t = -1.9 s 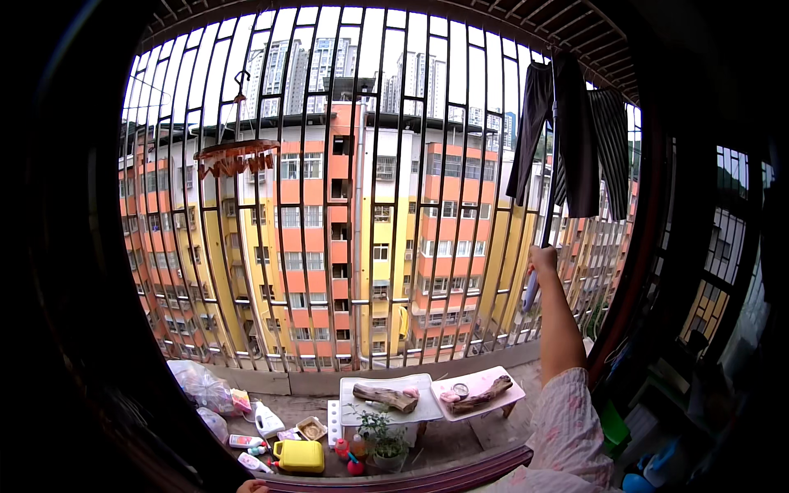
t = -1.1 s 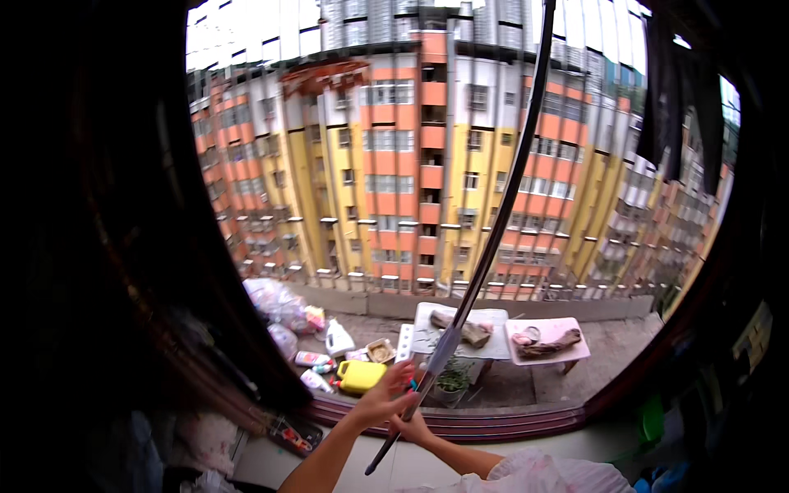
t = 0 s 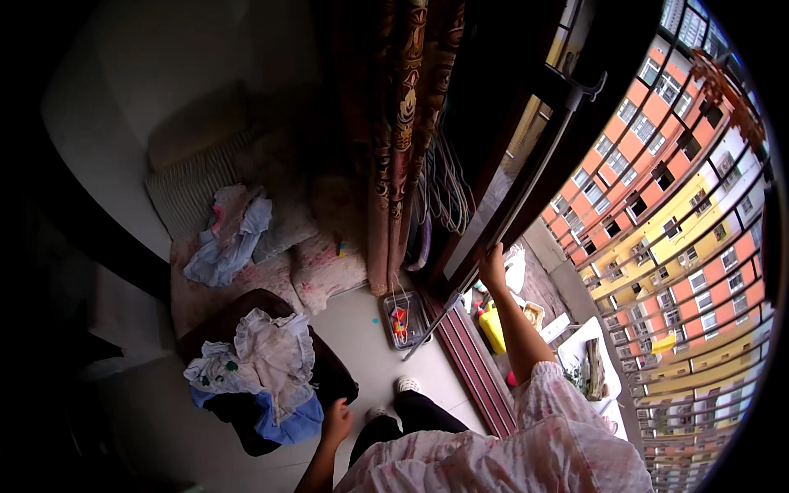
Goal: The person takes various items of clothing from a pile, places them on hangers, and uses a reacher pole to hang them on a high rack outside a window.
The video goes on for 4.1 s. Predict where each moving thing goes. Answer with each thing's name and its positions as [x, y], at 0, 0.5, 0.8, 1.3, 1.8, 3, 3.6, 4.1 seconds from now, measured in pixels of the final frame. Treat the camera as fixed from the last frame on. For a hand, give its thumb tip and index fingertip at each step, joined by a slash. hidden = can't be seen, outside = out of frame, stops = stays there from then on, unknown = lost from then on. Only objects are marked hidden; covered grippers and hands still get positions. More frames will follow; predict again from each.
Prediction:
metal reacher pole with forked tip: [491, 249] [455, 285] stops
pink clothes hanger: hidden [394, 308] [394, 308] [400, 309] [354, 388] [299, 398] [292, 387] [307, 394]
light blue dress: [290, 422] [290, 422] [290, 422] [290, 422] [290, 422] [208, 389] [233, 390] [231, 385]
black garment: [240, 417] [240, 417] [240, 417] [240, 417] [240, 417] [240, 417] [270, 393] [271, 396]
left hand: [351, 413]/[345, 400] [375, 407]/[367, 399] [395, 404]/[388, 398] [395, 404]/[392, 399] [339, 380]/[350, 373] [209, 383]/[209, 388] [280, 392]/[277, 384] [226, 386]/[234, 388]
right hand: [481, 248]/[489, 247] [450, 302]/[451, 296] [400, 311]/[400, 308] [413, 298]/[413, 302] [386, 402]/[373, 399] [327, 390]/[332, 396] [319, 382]/[323, 391] [333, 392]/[338, 399]

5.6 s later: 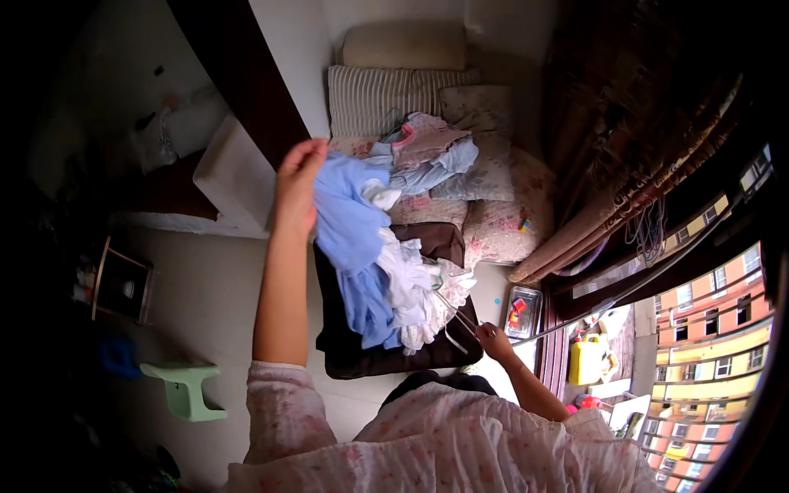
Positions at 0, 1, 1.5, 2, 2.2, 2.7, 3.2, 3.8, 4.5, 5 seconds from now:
pink clothes hanger: [459, 318] [434, 191] [414, 286] [539, 237] [498, 314] [546, 198] [604, 129] [599, 76] [654, 135] [509, 201]
light blue dress: [354, 234] [372, 284] [454, 346] [444, 332] [451, 307] [440, 289] [476, 239] [456, 191] [467, 296] [506, 291]
left hand: [316, 143]/[318, 137] [293, 205]/[302, 186] [438, 279]/[442, 275] [440, 278]/[441, 271] [426, 252]/[425, 244] [352, 272]/[349, 265] [368, 144]/[345, 141] [218, 1]/[216, 16] [439, 116]/[428, 122] [437, 36]/[442, 65]
right hand: [479, 327]/[479, 334] [441, 245]/[462, 234] [444, 299]/[450, 298] [521, 285]/[532, 282] [480, 321]/[492, 315] [513, 236]/[532, 233] [612, 144]/[631, 154] [581, 46]/[603, 64] [700, 167]/[679, 181] [578, 211]/[558, 240]

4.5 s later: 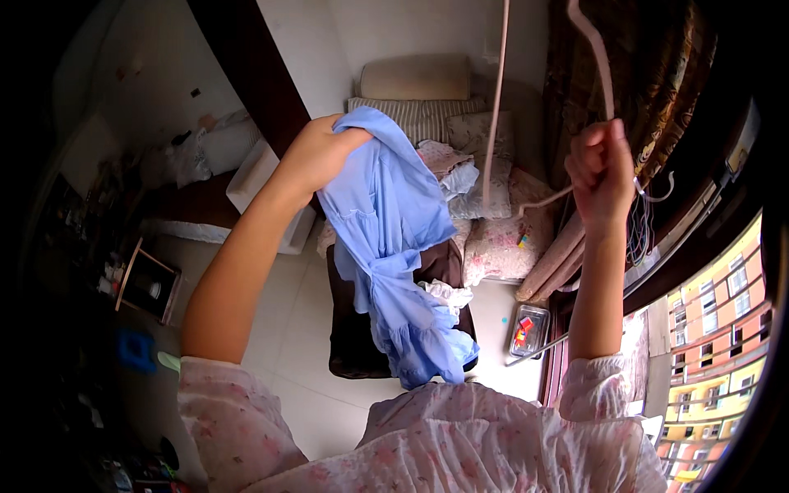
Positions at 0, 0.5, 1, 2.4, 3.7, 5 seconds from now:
pink clothes hanger: [555, 111] [432, 182] [445, 171] [428, 213] [482, 206] [627, 440]
light blue dress: [394, 246] [407, 232] [428, 236] [408, 244] [455, 239] [605, 460]
left hand: [370, 128]/[374, 134] [347, 84]/[363, 97] [344, 116]/[350, 120] [347, 137]/[353, 141] [353, 148]/[377, 148] [611, 443]/[614, 432]
right hand: [616, 128]/[590, 145] [493, 187]/[485, 215] [500, 166]/[516, 205] [473, 219]/[484, 248] [499, 198]/[513, 205] [667, 456]/[674, 440]

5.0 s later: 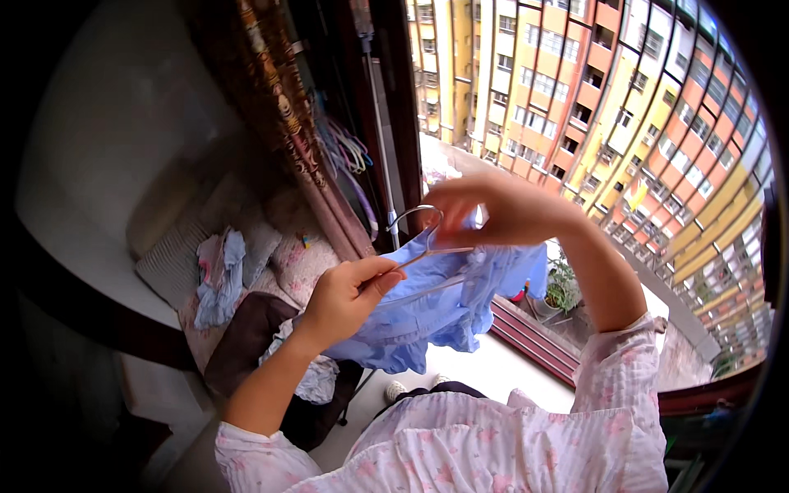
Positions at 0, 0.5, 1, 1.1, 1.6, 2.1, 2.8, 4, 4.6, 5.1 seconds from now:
metal reacher pole with forked tip: [392, 216] [392, 216] [392, 216] [392, 216] [392, 216] [392, 216] [392, 216] [392, 216] [393, 175] [447, 181]
pink clothes hanger: [419, 265] [416, 296] [399, 292] [397, 289] [392, 290] [358, 305] [369, 309] [348, 268] [328, 247] [269, 168]
light blue dress: [425, 296] [421, 309] [410, 305] [409, 303] [385, 316] [360, 331] [368, 335] [352, 307] [359, 249] [290, 193]
left hand: [400, 283]/[400, 274] [406, 309]/[422, 297] [377, 294]/[391, 286] [372, 293]/[386, 285] [375, 295]/[382, 283] [364, 288]/[372, 299] [368, 281]/[376, 275] [359, 275]/[358, 261] [320, 252]/[317, 252] [264, 144]/[273, 154]
right hand: [444, 229]/[440, 214] [469, 238]/[473, 241] [461, 248]/[451, 264] [468, 252]/[458, 265] [405, 288]/[407, 274] [366, 299]/[371, 294] [372, 308]/[384, 303] [331, 251]/[338, 247] [380, 157]/[390, 148] [417, 199]/[416, 196]

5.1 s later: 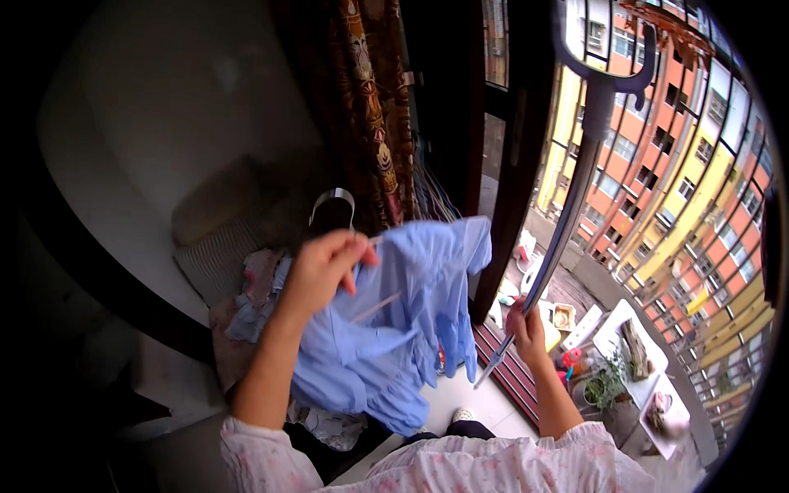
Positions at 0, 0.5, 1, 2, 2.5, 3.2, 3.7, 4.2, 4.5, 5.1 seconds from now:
metal reacher pole with forked tip: [540, 283] [552, 349] [626, 393] [708, 438] hidden hidden hidden hidden hidden hidden
pink clothes hanger: [364, 277] [540, 215] [738, 309] hidden hidden hidden hidden hidden hidden hidden
light blue dress: [388, 320] [493, 287] [656, 346] hidden hidden hidden hidden hidden hidden hidden
left hand: [362, 243]/[371, 255] [573, 138]/[565, 164] unknown
right hand: [513, 315]/[513, 311] [533, 407]/[540, 414] [605, 436]/[600, 440] unknown

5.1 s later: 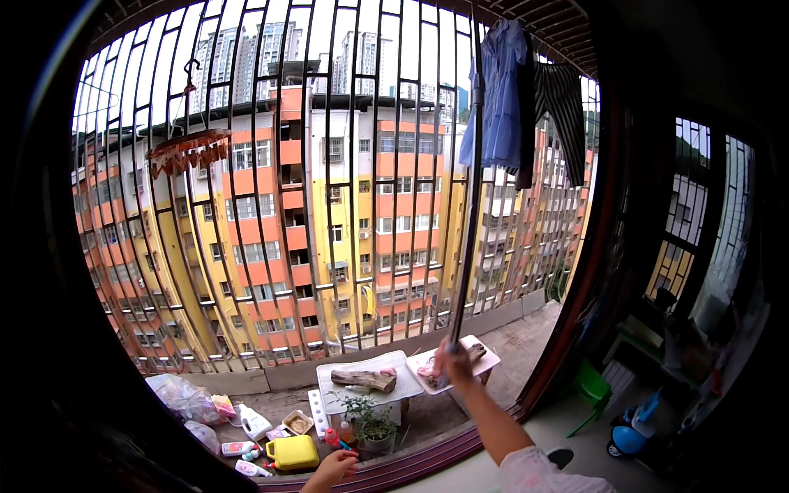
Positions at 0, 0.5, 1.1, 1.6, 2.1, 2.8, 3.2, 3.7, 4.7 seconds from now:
metal reacher pole with forked tip: [473, 185] [273, 379] [195, 456] [168, 448] [196, 465] [205, 489] stops
left hand: [358, 457]/[359, 453] [317, 441]/[312, 443] outside unknown
right hand: [441, 349]/[444, 351] [340, 490]/[333, 483] [180, 448]/[187, 450] [164, 455]/[164, 452] [171, 425]/[173, 423] outside outside unknown

